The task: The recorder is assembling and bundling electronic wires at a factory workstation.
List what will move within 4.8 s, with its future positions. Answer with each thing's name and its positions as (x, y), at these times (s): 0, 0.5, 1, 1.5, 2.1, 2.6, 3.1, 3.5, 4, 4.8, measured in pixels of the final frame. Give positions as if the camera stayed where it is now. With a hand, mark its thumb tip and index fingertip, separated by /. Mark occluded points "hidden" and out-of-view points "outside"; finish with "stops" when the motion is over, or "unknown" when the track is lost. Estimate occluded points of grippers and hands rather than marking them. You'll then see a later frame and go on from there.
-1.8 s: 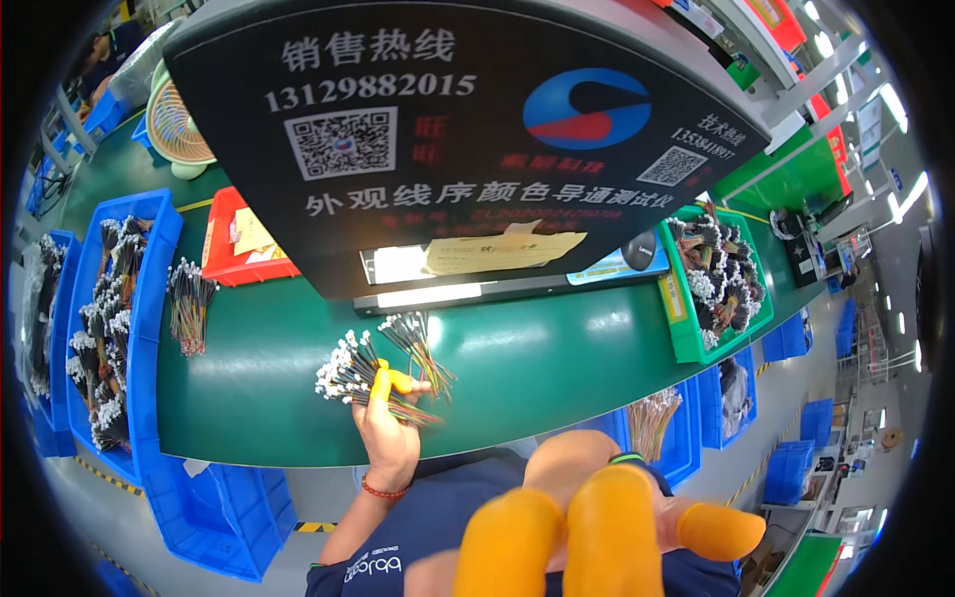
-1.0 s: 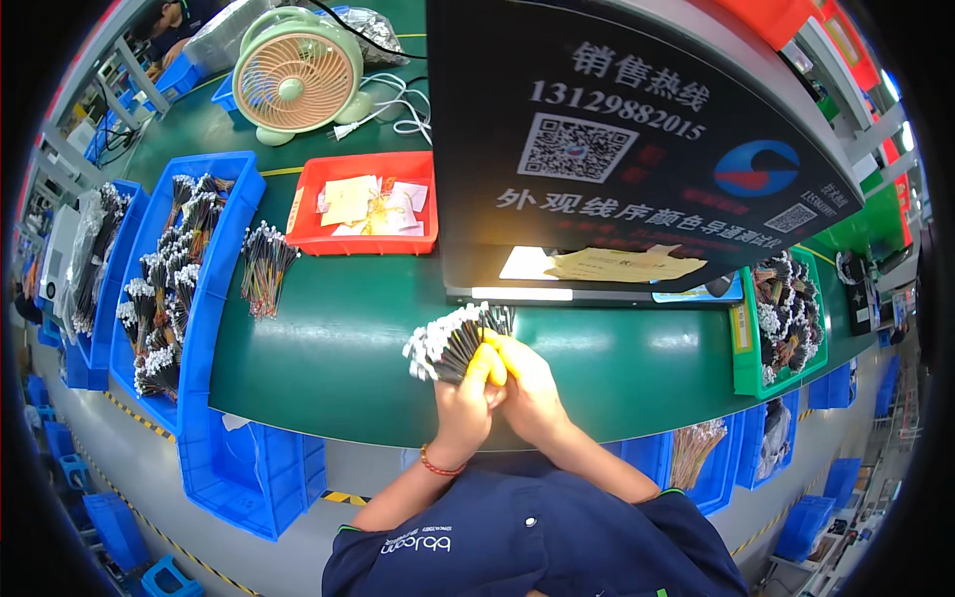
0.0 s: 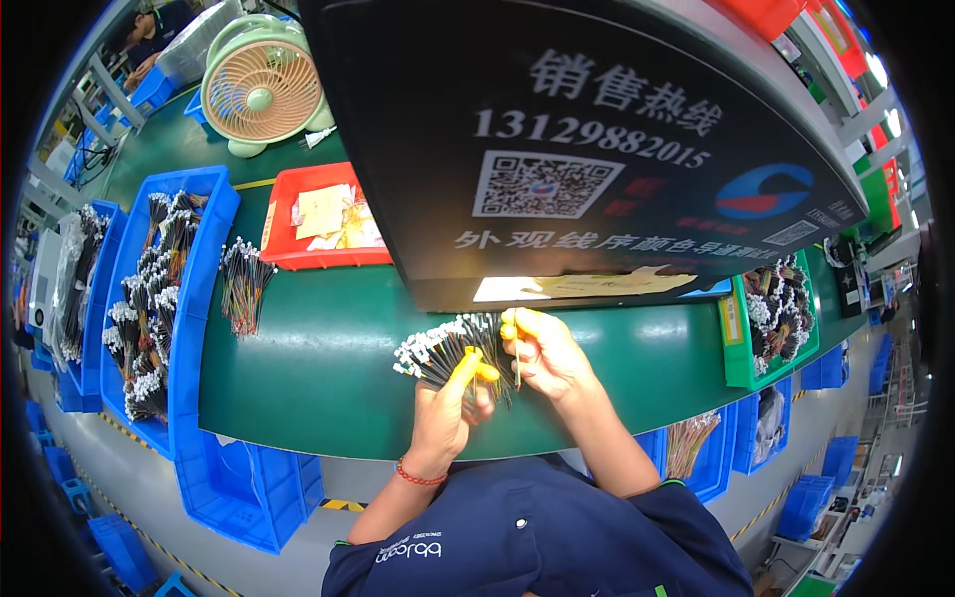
right hand: (522, 307)/(509, 319) (492, 338)/(488, 335) (528, 308)/(515, 318) (491, 350)/(486, 344) (507, 322)/(500, 330) (522, 307)/(515, 318) (503, 332)/(495, 341) (521, 305)/(516, 317) (521, 310)/(510, 321) (489, 351)/(482, 345)

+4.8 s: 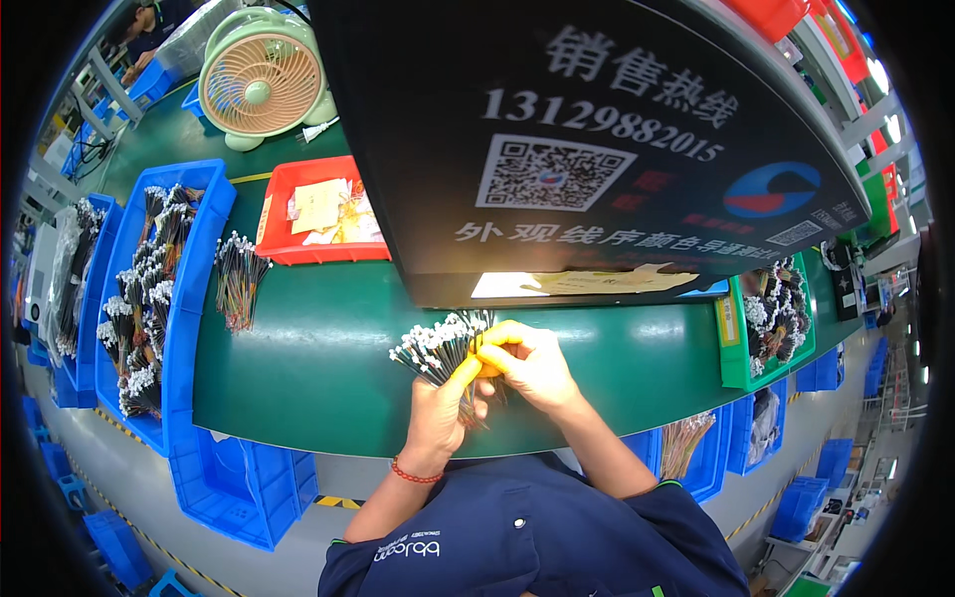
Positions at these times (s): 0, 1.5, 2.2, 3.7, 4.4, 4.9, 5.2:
right hand: (485, 348)/(478, 342) (519, 299)/(512, 315) (489, 343)/(483, 346) (479, 353)/(476, 343) (518, 307)/(510, 316) (497, 329)/(492, 338) (522, 307)/(512, 316)

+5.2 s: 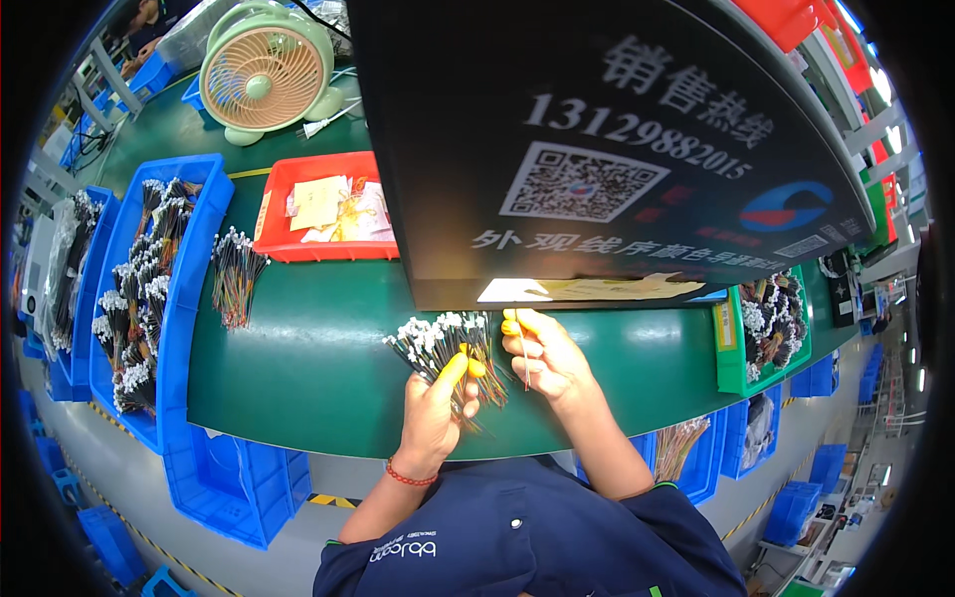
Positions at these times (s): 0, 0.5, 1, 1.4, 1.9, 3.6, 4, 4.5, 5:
right hand: (520, 310)/(510, 318) (477, 347)/(475, 343) (510, 312)/(506, 322) (486, 341)/(487, 335) (516, 307)/(506, 316) (506, 324)/(499, 336) (521, 306)/(517, 314) (503, 331)/(495, 334) (514, 305)/(509, 319)

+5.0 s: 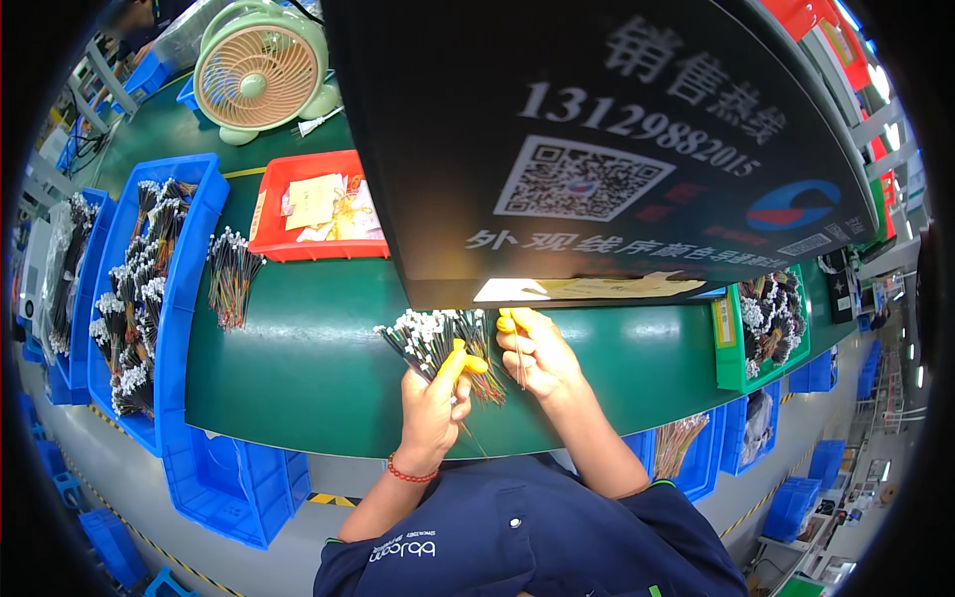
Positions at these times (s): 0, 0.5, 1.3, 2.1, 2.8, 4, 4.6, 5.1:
large bundle of wires with white connectors: (433, 349) (431, 348) (432, 346) (439, 347) (439, 345) (354, 340) (367, 342) (454, 393)
single wire with white connector: hidden hidden hidden hidden hidden (463, 387) (509, 349) hidden
right hand: (514, 302)/(509, 316) (505, 318)/(497, 335) (512, 304)/(501, 318) (490, 332)/(485, 335) (477, 344)/(474, 334) (486, 381)/(482, 392) (517, 304)/(501, 316) (497, 323)/(451, 330)

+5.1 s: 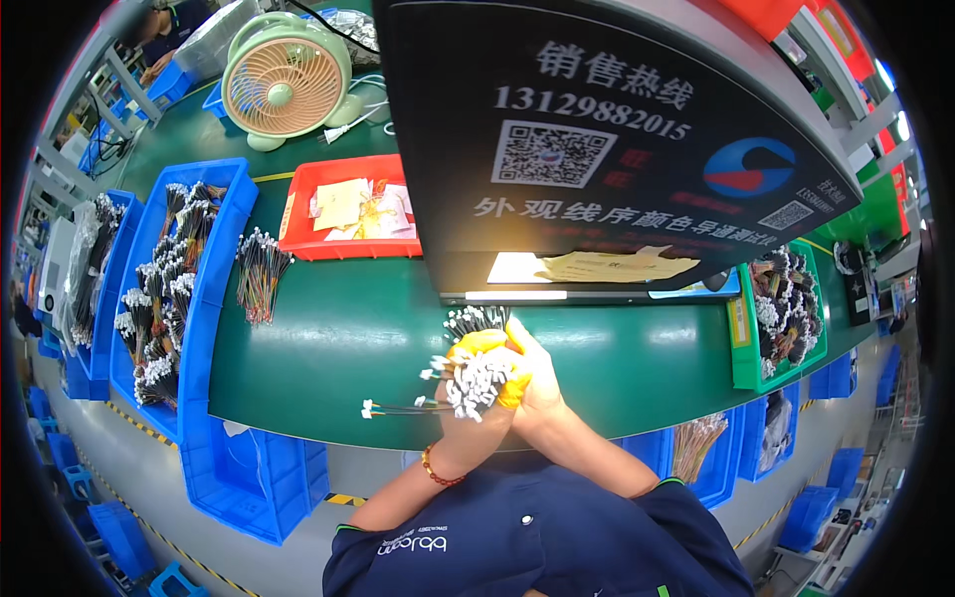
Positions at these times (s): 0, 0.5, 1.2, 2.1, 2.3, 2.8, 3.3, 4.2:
large bundle of wires with white connectors: (473, 385) (469, 335) (501, 409) (428, 374) (469, 364) (476, 356) (458, 350) (454, 352)
small bundle of wires with white connectors: (477, 319) (477, 319) (477, 319) (540, 329) (658, 339) (668, 354) stops
left hand: (520, 373)/(504, 351) (457, 354)/(447, 323) (523, 417)/(533, 410) (446, 376)/(458, 367) (497, 371)/(502, 360) (501, 364)/(506, 354) (488, 353)/(491, 348) (484, 355)/(486, 348)
right hand: (516, 319)/(471, 326) (490, 366)/(508, 322) (528, 358)/(514, 335) (540, 352)/(560, 332) (654, 356)/(671, 344) (514, 341)/(511, 344) (534, 302)/(530, 314) (538, 309)/(530, 319)

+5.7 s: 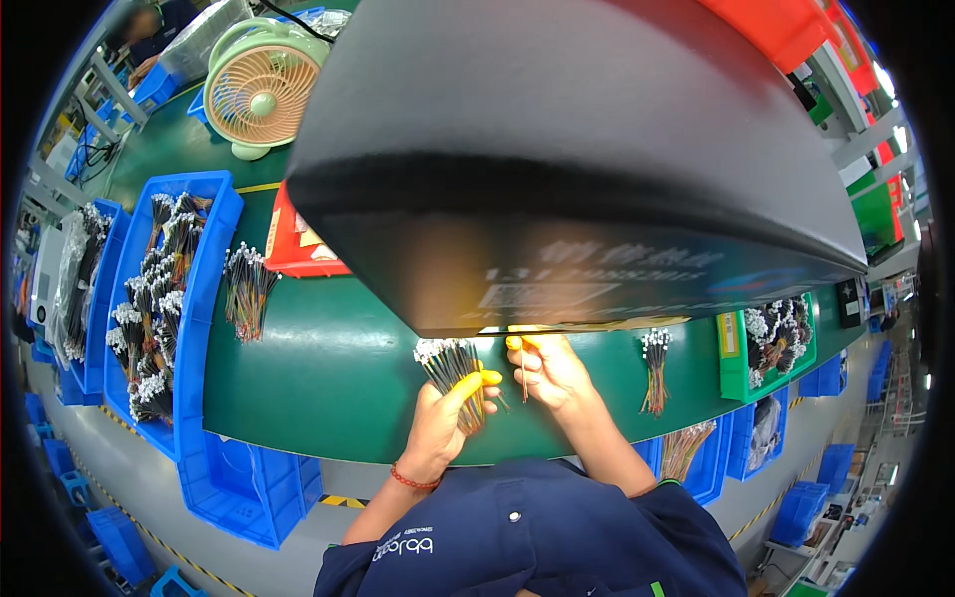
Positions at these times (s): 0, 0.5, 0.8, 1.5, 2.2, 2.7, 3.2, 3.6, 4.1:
right hand: (524, 327)/(515, 332) (511, 336)/(503, 350) (518, 327)/(510, 333) (521, 327)/(506, 336) (501, 348)/(496, 363) (523, 328)/(517, 339) (518, 325)/(512, 342) (510, 334)/(504, 345) (521, 325)/(515, 338)

